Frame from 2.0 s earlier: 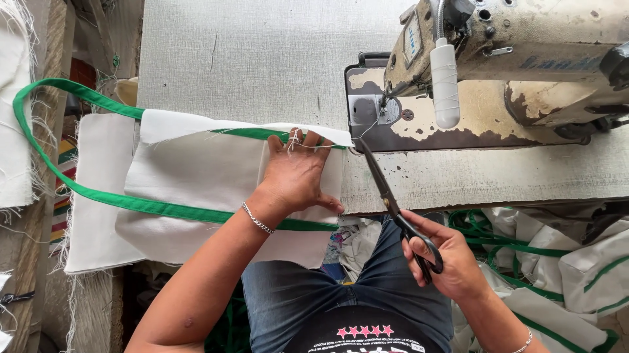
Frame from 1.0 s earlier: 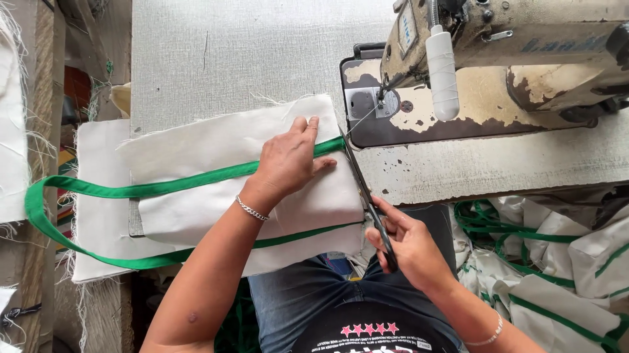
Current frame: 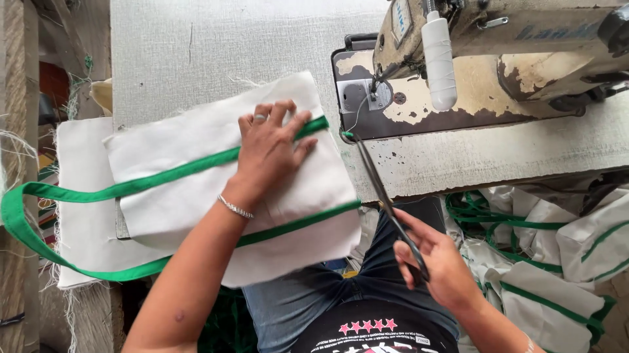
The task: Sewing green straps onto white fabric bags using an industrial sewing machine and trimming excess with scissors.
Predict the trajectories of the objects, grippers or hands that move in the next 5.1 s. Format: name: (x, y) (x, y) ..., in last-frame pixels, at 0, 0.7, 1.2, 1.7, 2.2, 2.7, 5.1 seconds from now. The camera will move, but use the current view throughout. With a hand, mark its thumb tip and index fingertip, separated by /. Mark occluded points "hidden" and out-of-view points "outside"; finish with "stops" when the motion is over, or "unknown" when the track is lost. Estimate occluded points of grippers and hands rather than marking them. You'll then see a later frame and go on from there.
black-handled scissors: (389, 211) (387, 235) (382, 216) (374, 203) (429, 192) (523, 128) (616, 144)
white bag with green straps: (234, 184) (233, 183) (239, 179) (238, 175) (282, 155) (253, 191) outside
left hand: (315, 142)/(310, 118) (339, 199)/(334, 177) (338, 196)/(332, 179) (336, 196)/(332, 179) (321, 209)/(325, 181) (329, 205)/(341, 182) unknown
right hand: (395, 247)/(393, 209) (391, 271)/(388, 229) (384, 253)/(382, 215) (370, 233)/(372, 195) (397, 219)/(399, 189) (492, 170)/(516, 133) outside

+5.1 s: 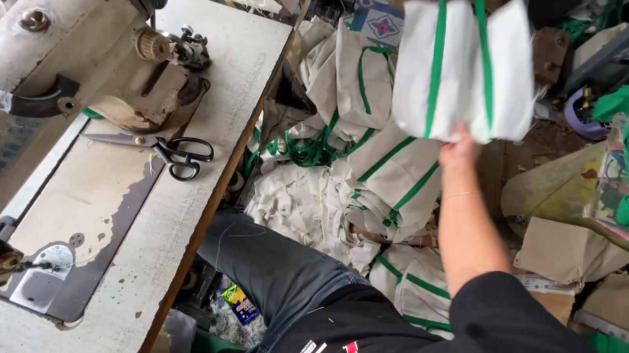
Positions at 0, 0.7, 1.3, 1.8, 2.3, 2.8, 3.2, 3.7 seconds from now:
white bag with green straps: (462, 71) (407, 163) hidden hidden hidden hidden hidden hidden
right hand: (465, 118)/(471, 113) (389, 185)/(378, 192) (218, 288)/(206, 274) unknown

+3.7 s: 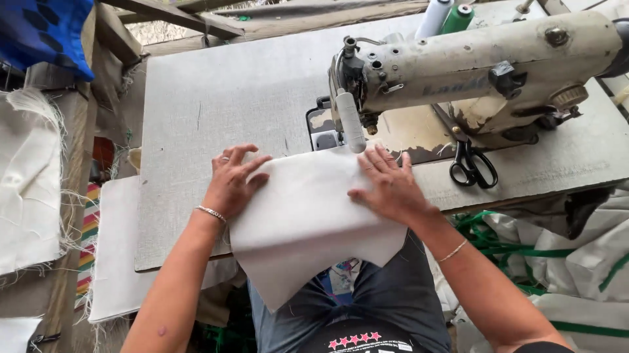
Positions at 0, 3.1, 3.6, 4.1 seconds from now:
plain white fabric panel: (314, 216) (329, 213) (331, 214) (334, 211)
left hand: (266, 177)/(269, 161) outside unknown
right hand: (349, 192)/(359, 158) (374, 175)/(383, 143) (374, 174)/(384, 142) (381, 171)/(391, 140)

